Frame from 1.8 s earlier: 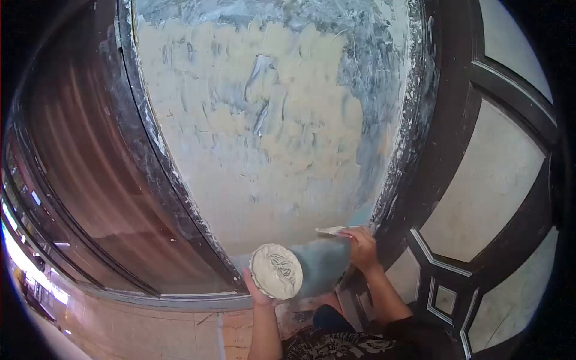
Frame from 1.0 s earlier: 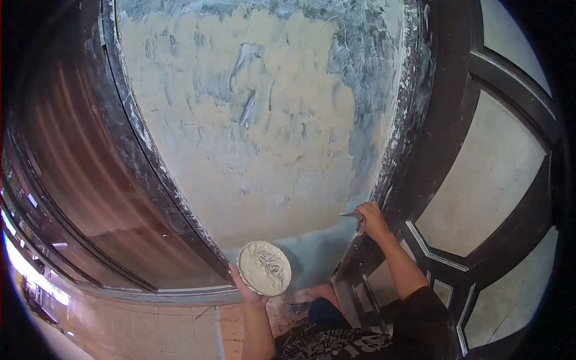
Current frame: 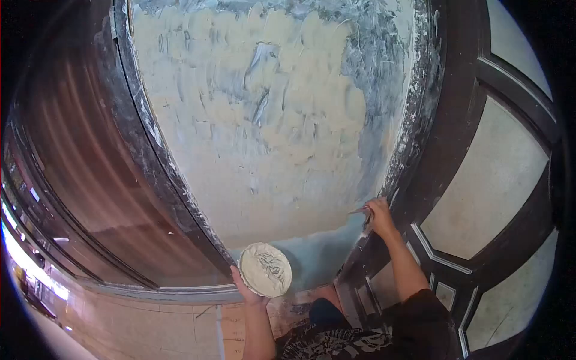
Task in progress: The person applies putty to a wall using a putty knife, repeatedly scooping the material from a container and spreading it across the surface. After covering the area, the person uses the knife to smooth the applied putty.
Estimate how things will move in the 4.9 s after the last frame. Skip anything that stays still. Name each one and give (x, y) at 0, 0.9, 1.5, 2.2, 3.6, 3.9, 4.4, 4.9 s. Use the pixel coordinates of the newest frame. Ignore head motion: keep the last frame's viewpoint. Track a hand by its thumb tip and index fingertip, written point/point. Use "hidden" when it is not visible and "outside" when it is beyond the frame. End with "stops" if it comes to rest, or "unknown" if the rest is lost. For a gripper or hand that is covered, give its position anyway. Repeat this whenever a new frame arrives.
round putty container: (265, 270) (268, 272) (279, 257) (276, 243) (291, 245) (290, 245) (287, 237) (286, 233)
red putty knife: (360, 211) (359, 213) (350, 206) (322, 230) (367, 186) (378, 165) (377, 148) (375, 149)
left hand: (229, 267)/(255, 249) (230, 268)/(257, 250) (235, 254)/(270, 233) (228, 240)/(265, 216) (245, 241)/(280, 218) (242, 242)/(277, 219) (239, 236)/(273, 212) (238, 232)/(275, 207)
right hand: (369, 210)/(366, 206) (367, 210)/(365, 208) (368, 209)/(361, 204) (338, 256)/(327, 252) (392, 189)/(385, 182) (395, 165)/(387, 155) (391, 147)/(386, 139) (386, 144)/(382, 137)

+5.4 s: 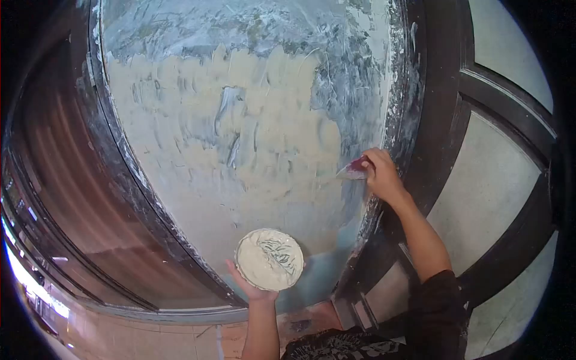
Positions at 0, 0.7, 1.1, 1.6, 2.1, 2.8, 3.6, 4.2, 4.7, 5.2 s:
round putty container: (270, 260) (278, 254) (285, 248) (291, 250) (297, 251) (289, 253) (287, 250) stops
red putty knife: (354, 169) (334, 194) (316, 222) (314, 219) (322, 204) (356, 164) (356, 159) (357, 169) (353, 175) (354, 169)
left hand: (225, 261)/(257, 236) (229, 250)/(265, 227) (233, 242)/(276, 217) unknown
right hand: (366, 164)/(363, 157) (355, 193)/(347, 191) (334, 239)/(320, 237) (332, 235)/(321, 233) (346, 212)/(337, 209) (370, 160)/(367, 152) (369, 156)/(365, 146) (371, 161)/(368, 153) (364, 170)/(361, 162) (364, 162)/(362, 155)

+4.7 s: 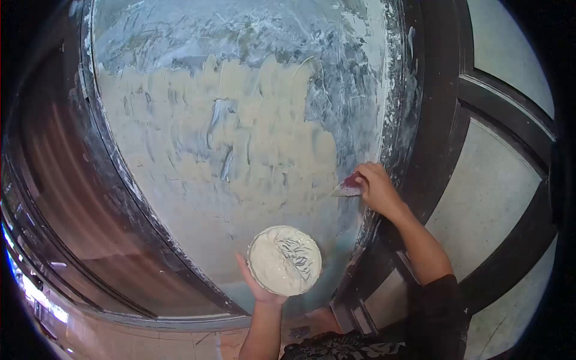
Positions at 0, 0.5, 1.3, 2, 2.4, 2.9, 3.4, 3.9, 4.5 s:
round putty container: (284, 261) (284, 260) (288, 253) (298, 255) (299, 255) (294, 253) stops
red putty knife: (349, 185) (350, 180) (320, 228) (321, 222) (347, 177) (357, 163) (354, 176) (351, 179) (358, 156)
left hand: (235, 255)/(274, 233) (235, 253)/(273, 231) (237, 245)/(280, 223) (246, 245)/(288, 224) (251, 245)/(296, 227) (244, 245)/(288, 223) (243, 242)/(286, 222) stops
right hand: (360, 180)/(357, 172) (361, 172)/(358, 165) (337, 241)/(325, 245) (335, 238)/(327, 233) (368, 178)/(363, 170) (371, 158)/(370, 147) (366, 168)/(364, 158) (362, 171)/(360, 163) (371, 151)/(371, 141)

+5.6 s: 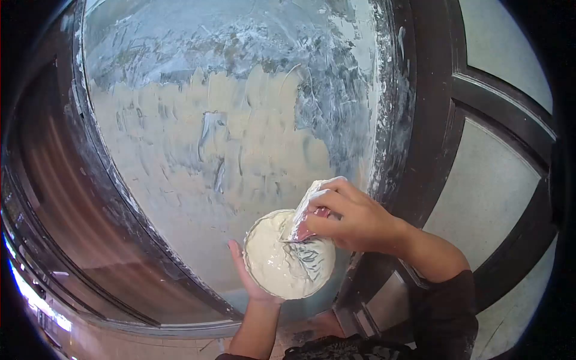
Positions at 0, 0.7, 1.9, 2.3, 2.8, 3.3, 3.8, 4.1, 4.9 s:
round putty container: (289, 255) (294, 256) (289, 260) (283, 263) (279, 265) (265, 259) (260, 250) (261, 242) (273, 246)
red putty knife: (307, 213) (318, 180) (322, 102) (322, 94) (323, 104) (320, 114) (308, 108) (289, 196) (287, 193)
left hand: (227, 244)/(272, 218) (234, 243)/(280, 220) (230, 250)/(279, 224) (225, 256)/(267, 229) (221, 259)/(266, 230) (207, 256)/(250, 226) (199, 244)/(246, 212) (199, 233)/(252, 201) (207, 234)/(258, 203)
right hand: (321, 231)/(304, 232) (352, 182)/(337, 172) (334, 88)/(332, 78) (335, 79)/(333, 71) (337, 91)/(334, 82) (333, 99)/(331, 89) (331, 104)/(323, 89) (312, 212)/(292, 210) (299, 216)/(288, 209)

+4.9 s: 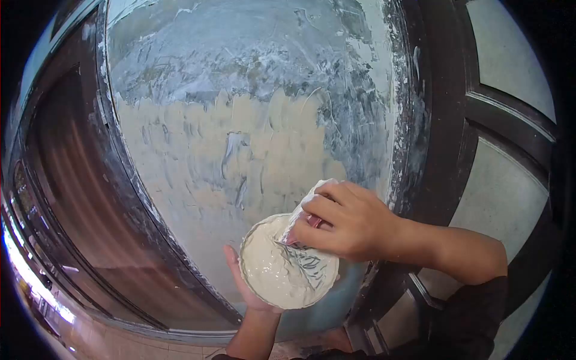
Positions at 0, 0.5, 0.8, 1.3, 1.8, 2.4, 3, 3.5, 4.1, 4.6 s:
round putty container: (289, 262) (289, 259) (290, 256) (282, 252) (278, 252) (276, 259) (274, 266) (282, 278) (288, 277) (276, 277)
red putty knife: (304, 214) (308, 202) (344, 119) (343, 112) (343, 97) (348, 104) (303, 229) (294, 233) (297, 204) (351, 136)
right hand: (315, 236)/(304, 229) (326, 217)/(317, 211) (357, 114)/(357, 106) (346, 98)/(354, 93) (346, 82)/(353, 75) (353, 86)/(360, 81) (315, 261)/(312, 248) (297, 267)/(300, 253) (320, 216)/(315, 204) (356, 123)/(362, 117)

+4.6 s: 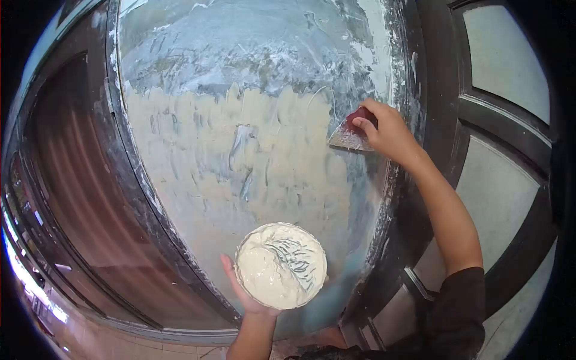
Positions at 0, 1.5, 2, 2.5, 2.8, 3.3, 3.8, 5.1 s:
red putty knife: (353, 131) (308, 217) (300, 218) (296, 224) (297, 228) (310, 227) (308, 235) (361, 143)
left hand: (222, 258)/(267, 233) (227, 255)/(269, 228) (230, 254)/(274, 229) (236, 253)/(277, 231) (232, 254)/(275, 229) (231, 247)/(275, 226) (234, 248)/(278, 229) (237, 254)/(278, 233)
right hand: (358, 120)/(363, 115) (321, 252)/(311, 248) (323, 256)/(304, 249) (313, 256)/(297, 257) (312, 259)/(302, 252) (321, 257)/(317, 249) (319, 264)/(314, 256) (362, 131)/(369, 123)

